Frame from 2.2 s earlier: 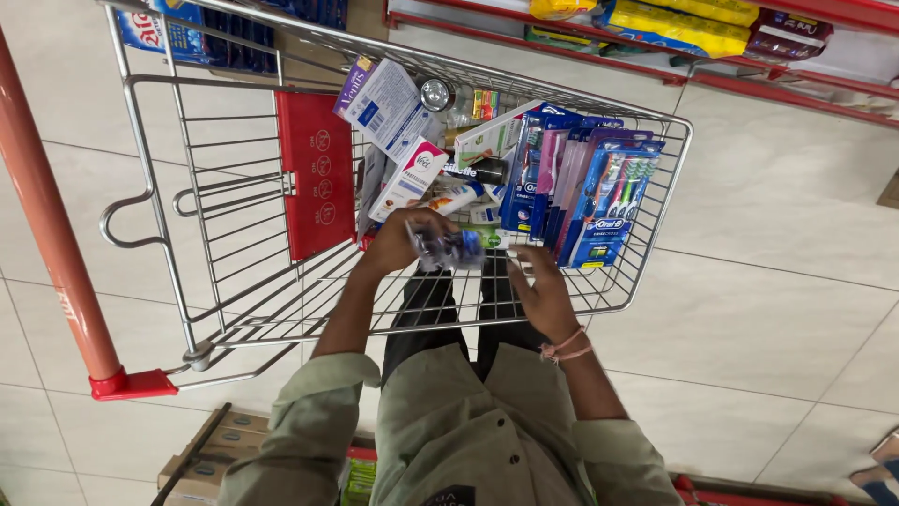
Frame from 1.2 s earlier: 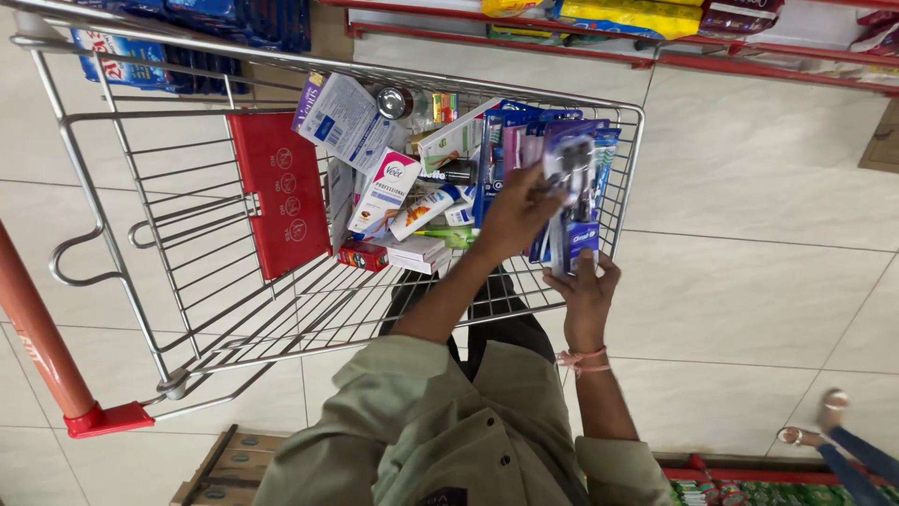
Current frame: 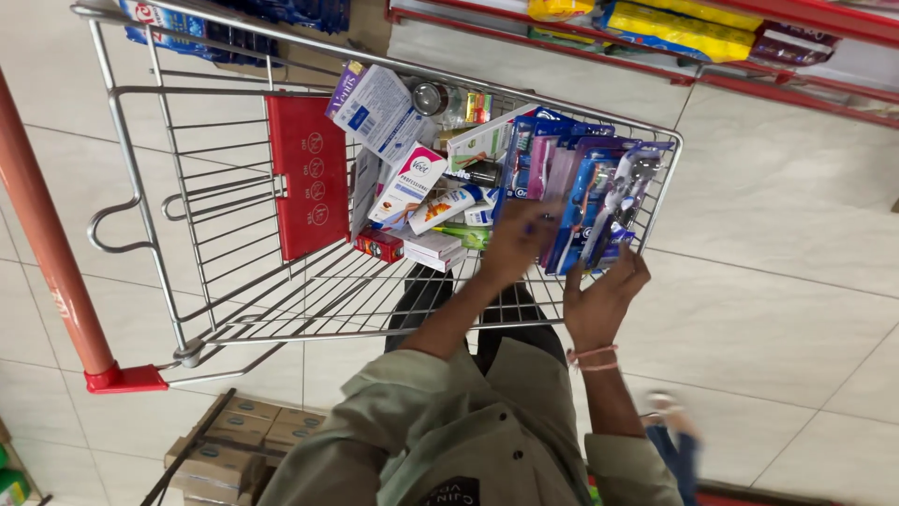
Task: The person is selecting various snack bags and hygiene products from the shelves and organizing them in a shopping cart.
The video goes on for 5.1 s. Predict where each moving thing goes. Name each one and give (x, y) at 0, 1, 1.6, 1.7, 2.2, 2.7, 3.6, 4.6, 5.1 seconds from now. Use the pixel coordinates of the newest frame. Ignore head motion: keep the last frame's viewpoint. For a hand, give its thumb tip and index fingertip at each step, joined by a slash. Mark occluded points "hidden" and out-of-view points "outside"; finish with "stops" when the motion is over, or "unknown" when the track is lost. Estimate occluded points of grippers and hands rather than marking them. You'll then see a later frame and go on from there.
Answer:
white Veet box with blue stripe: (407, 186) (424, 194) (456, 227) (459, 227) (469, 213) (445, 204) stops
blue pack of black toothbrushes: (365, 190) (365, 190) (365, 190) (365, 190) (375, 190) (386, 275) (476, 203) (513, 196) (496, 177)
left hand: (546, 226)/(555, 202) (412, 217)/(406, 197) (385, 203)/(372, 189) (367, 190)/(338, 171) (376, 217)/(361, 196) (350, 230)/(375, 220) (474, 198)/(469, 176) (492, 192)/(474, 160) (373, 139)/(342, 126)
right hand: (578, 264)/(625, 241) (455, 280)/(466, 264) (456, 250)/(465, 255) (459, 250)/(467, 252) (468, 250)/(496, 220) (447, 256)/(424, 242) (529, 280)/(551, 256) (543, 280)/(552, 260) (472, 256)/(478, 234)

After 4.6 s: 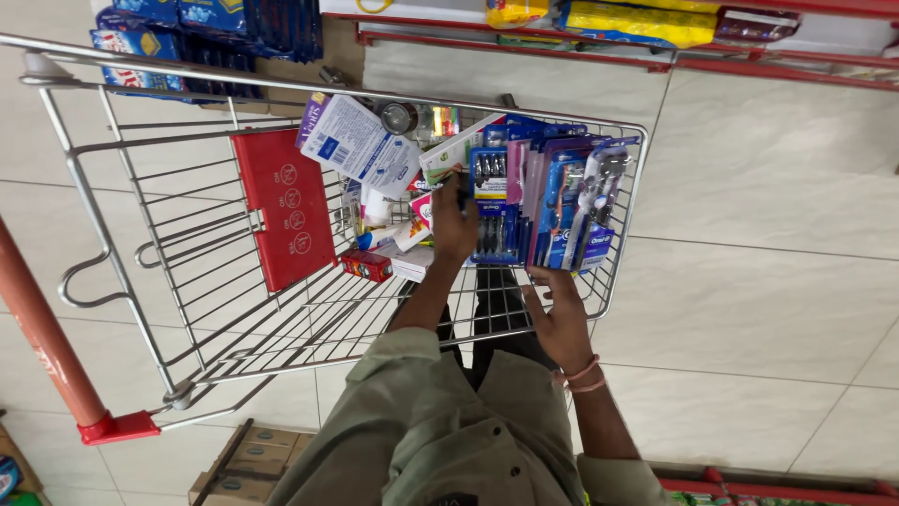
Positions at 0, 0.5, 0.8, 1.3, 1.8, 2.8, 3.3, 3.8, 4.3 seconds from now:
blue pack of black toothbrushes: (492, 205) (468, 187) stops
blue Oral-B pack of multicolored toothbrushes: (360, 146) (354, 147) (357, 150) (361, 233) (349, 260) (487, 196) (514, 196) (503, 198) (503, 198)
left hand: (471, 203)/(451, 174) (349, 164)/(317, 155) (344, 163)/(330, 159) (330, 241)/(331, 232) (304, 228)/(339, 206) (479, 200)/(467, 174) (513, 199)/(490, 164) (466, 206)/(446, 180) (428, 229)/(412, 199)
right hand: (524, 288)/(532, 267) (451, 271)/(455, 249) (400, 261)/(401, 238) (384, 228)/(393, 205) (383, 278)/(383, 264) (481, 280)/(489, 264) (528, 273)/(548, 237) (506, 279)/(520, 253) (463, 300)/(461, 287)

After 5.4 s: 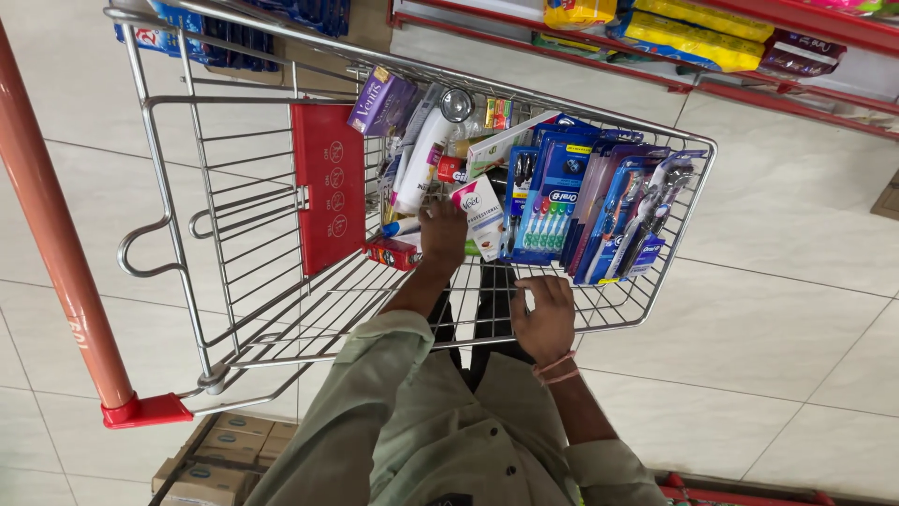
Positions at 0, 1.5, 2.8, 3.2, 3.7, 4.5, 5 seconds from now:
white Veet box with green stripe: hidden (469, 258) (439, 237) (422, 200) stops
white and teal spray can with dark cap: (455, 105) (455, 105) (455, 105) (455, 105) (456, 126) (452, 221) (462, 195)
left hand: (458, 252)/(454, 221) (458, 280)/(463, 244) (446, 247)/(420, 223) (447, 157)/(406, 132) (468, 146)/(437, 124) (449, 178)/(453, 176) (460, 174)/(451, 166)
right hand: (520, 293)/(519, 284) (517, 288)/(516, 280) (458, 268)/(470, 237) (487, 297)/(496, 277) (500, 306)/(505, 298) (441, 259)/(449, 235) (472, 237)/(487, 205)

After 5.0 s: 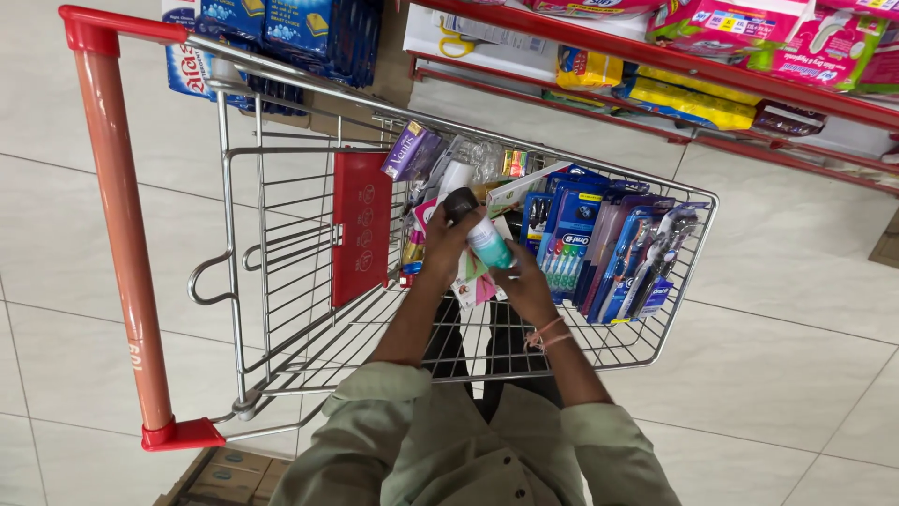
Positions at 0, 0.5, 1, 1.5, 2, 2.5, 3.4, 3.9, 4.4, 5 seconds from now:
white and teal spray can with dark cap: (480, 232) (475, 175) (478, 169) (478, 169) (478, 169) (478, 169) (487, 167) (491, 173) (487, 183) (487, 183)
left hand: (481, 212)/(471, 205) (494, 182)/(471, 156) (496, 202)/(473, 185) (545, 264)/(537, 258) (547, 264)/(540, 254) (484, 195)/(456, 178) (493, 184)/(488, 148) (503, 188)/(480, 155) (509, 281)/(484, 237) (563, 304)/(573, 259)
right hand: (489, 271)/(503, 242) (521, 327)/(530, 301) (553, 302)/(557, 285) (531, 332)/(539, 308) (542, 335)/(543, 322) (543, 335)/(544, 326) (547, 333)/(548, 325) (543, 338)/(546, 329) (547, 334)/(551, 312) (560, 331)/(587, 277)

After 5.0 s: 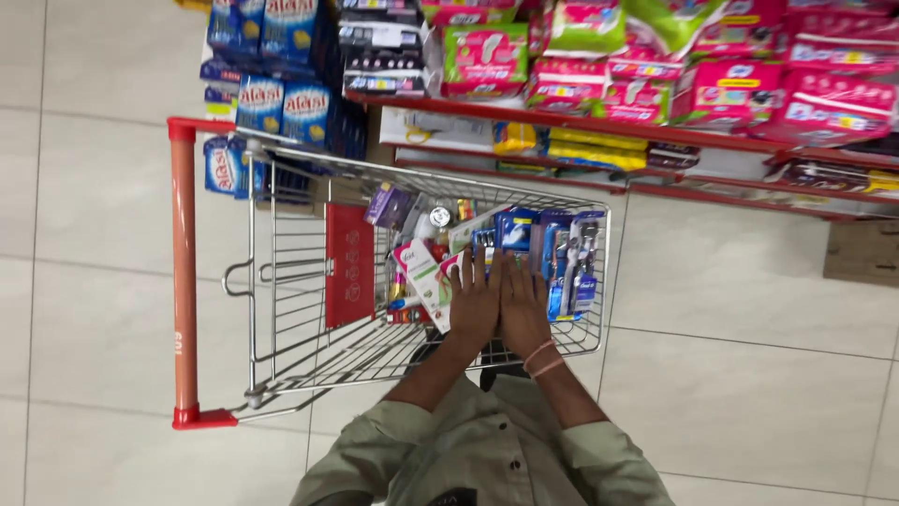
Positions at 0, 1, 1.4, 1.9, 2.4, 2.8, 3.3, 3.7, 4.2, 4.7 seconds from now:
left hand: (497, 289)/(495, 251) (502, 240)/(486, 184) (480, 234)/(450, 171) (260, 366)/(207, 331) (7, 449)/outside outside outside outside outside outside
right hand: (497, 309)/(505, 260) (518, 253)/(506, 191) (500, 244)/(486, 182) (293, 368)/(245, 336) (35, 453)/outside outside outside outside outside outside

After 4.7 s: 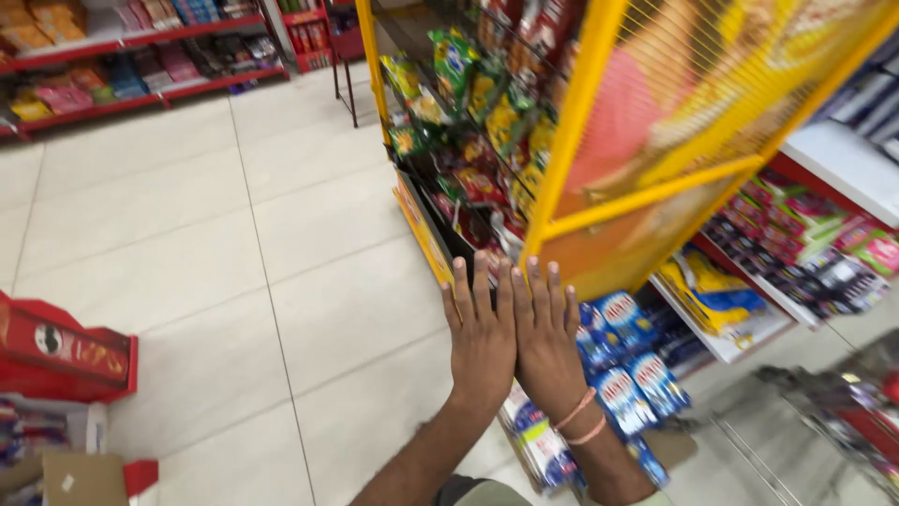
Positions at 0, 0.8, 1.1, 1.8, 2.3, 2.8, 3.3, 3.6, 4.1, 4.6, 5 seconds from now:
left hand: (505, 313)/(503, 263) (422, 114)/(432, 73) (408, 69)/(425, 28) (490, 4)/(520, 1) (500, 4)/(521, 9) (499, 9)/(534, 7) outside (486, 15)/(501, 10) (497, 7)/outside outside outside
right hand: (517, 323)/(520, 270) (419, 126)/(433, 73) (405, 85)/(425, 35) outside outside outside outside outside (531, 13)/outside outside outside

